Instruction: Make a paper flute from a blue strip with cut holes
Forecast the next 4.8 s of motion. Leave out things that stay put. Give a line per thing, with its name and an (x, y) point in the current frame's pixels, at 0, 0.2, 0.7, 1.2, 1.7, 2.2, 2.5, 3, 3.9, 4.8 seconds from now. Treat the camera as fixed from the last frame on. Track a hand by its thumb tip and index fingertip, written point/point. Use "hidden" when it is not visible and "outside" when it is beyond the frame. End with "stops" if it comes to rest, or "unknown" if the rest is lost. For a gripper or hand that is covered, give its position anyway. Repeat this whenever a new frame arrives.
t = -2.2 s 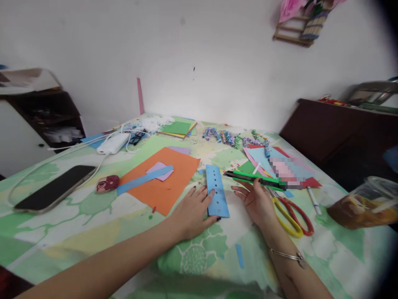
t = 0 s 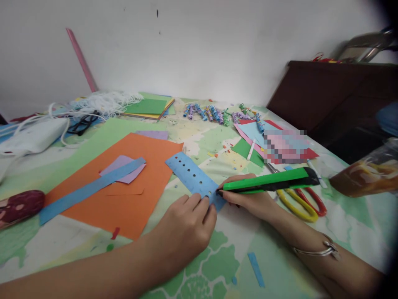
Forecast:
blue paper strip with holes: (195, 179) (195, 178) (195, 179) (195, 178) (195, 179) (196, 179) (202, 186) (196, 191) (184, 201) (185, 201)
left hand: (208, 216)/(212, 210) (207, 216)/(213, 209) (208, 215)/(215, 207) (207, 216)/(217, 206) (208, 213)/(216, 206) (206, 193)/(210, 189) (183, 161)/(177, 147) unknown
right hand: (221, 193)/(220, 195) (223, 197)/(221, 197) (226, 198)/(227, 205) (224, 197)/(220, 198) (226, 197)/(222, 198) (227, 194)/(226, 195) (223, 188)/(220, 190) (222, 193)/(222, 195) (223, 201)/(222, 204) (224, 201)/(220, 203)

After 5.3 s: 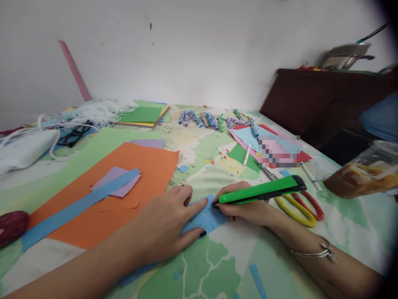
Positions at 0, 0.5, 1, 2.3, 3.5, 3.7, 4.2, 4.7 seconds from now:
blue paper strip with holes: (180, 234) (183, 231) (184, 251) (185, 249) (217, 262) (245, 254) stops
left hand: (201, 228)/(207, 202) (202, 228)/(210, 203) (202, 229)/(204, 205) (204, 206)/(212, 195) (202, 198)/(200, 202) (199, 201)/(197, 206) stops
right hand: (221, 208)/(216, 207) (221, 208)/(217, 206) (218, 205)/(215, 205) (218, 204)/(215, 204) (216, 205)/(213, 205) (213, 205)/(210, 206) stops

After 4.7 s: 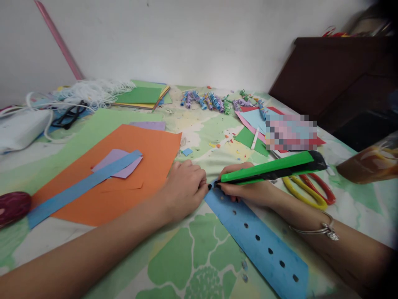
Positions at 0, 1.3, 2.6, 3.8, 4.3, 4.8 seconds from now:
blue paper strip with holes: (254, 235) (257, 222) (227, 200) (224, 175) (222, 175) (216, 171)
green and black utility knife: (269, 170) (277, 174) (259, 172) (257, 171) (258, 171) (262, 177)
left hand: (208, 183)/(202, 189) (210, 198)/(208, 201) (195, 184)/(192, 186) (195, 186)/(187, 188) (195, 186)/(187, 189) (192, 187)/(186, 193)
right hand: (220, 187)/(220, 189) (220, 185)/(226, 194) (208, 193)/(213, 197) (208, 192)/(211, 197) (210, 192)/(217, 198) (209, 193)/(211, 197)

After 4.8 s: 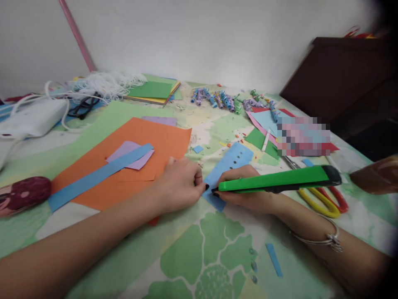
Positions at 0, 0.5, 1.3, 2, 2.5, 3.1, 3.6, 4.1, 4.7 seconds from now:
blue paper strip with holes: (228, 170) (220, 167) (219, 167) (218, 171) (220, 173) (225, 166) (211, 165) stops
green and black utility knife: (277, 180) (274, 176) (277, 179) (278, 184) (277, 188) (279, 191) (272, 178) (277, 178) (278, 179)
left hand: (203, 185)/(197, 190) (207, 184)/(195, 190) (209, 178)/(202, 173) (206, 174)/(204, 158) (210, 159)/(214, 147) (230, 148)/(224, 141) (212, 189)/(209, 188) stops
right hand: (220, 192)/(222, 196) (220, 190)/(226, 197) (221, 192)/(222, 195) (227, 205)/(222, 203) (228, 208)/(223, 204) (228, 205)/(224, 205) (223, 196)/(224, 203) stops

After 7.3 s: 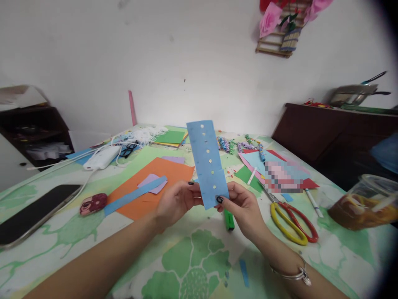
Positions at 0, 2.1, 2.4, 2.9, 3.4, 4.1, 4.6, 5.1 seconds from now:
blue paper strip with holes: (208, 164) (208, 164) (208, 161) (180, 210) (182, 236) (181, 235) (178, 237) (186, 235)
left hand: (198, 184)/(209, 194) (196, 199)/(190, 201) (187, 181)/(186, 182) (152, 191)/(153, 192) (164, 264)/(167, 247) (163, 244)/(168, 245) (162, 239)/(168, 232) (173, 247)/(181, 242)
right hand: (219, 198)/(219, 196) (221, 196)/(217, 196) (221, 193)/(218, 193) (216, 218)/(210, 221) (218, 237)/(214, 227) (200, 235)/(194, 238) (198, 237)/(191, 240) (188, 231)/(187, 222)

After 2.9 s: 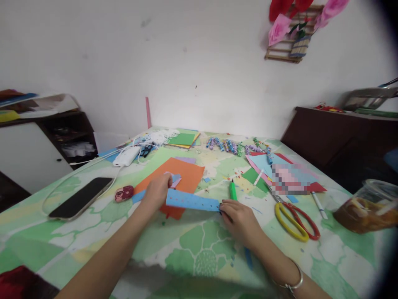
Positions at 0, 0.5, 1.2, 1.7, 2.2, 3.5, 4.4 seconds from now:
blue paper strip with holes: (193, 202) (196, 222) (195, 221) (193, 223) (199, 223) (202, 223) (202, 219)
left hand: (170, 185)/(171, 187) (183, 242)/(184, 229) (181, 226)/(186, 228) (181, 223)/(185, 218) (189, 229)/(195, 227) (195, 228)/(198, 227) (192, 217)/(196, 219)
right hand: (224, 210)/(219, 213) (226, 226)/(222, 218) (211, 223)/(206, 225) (209, 225)/(203, 227) (201, 220)/(199, 213) (209, 226)/(205, 225) (212, 214)/(207, 216)

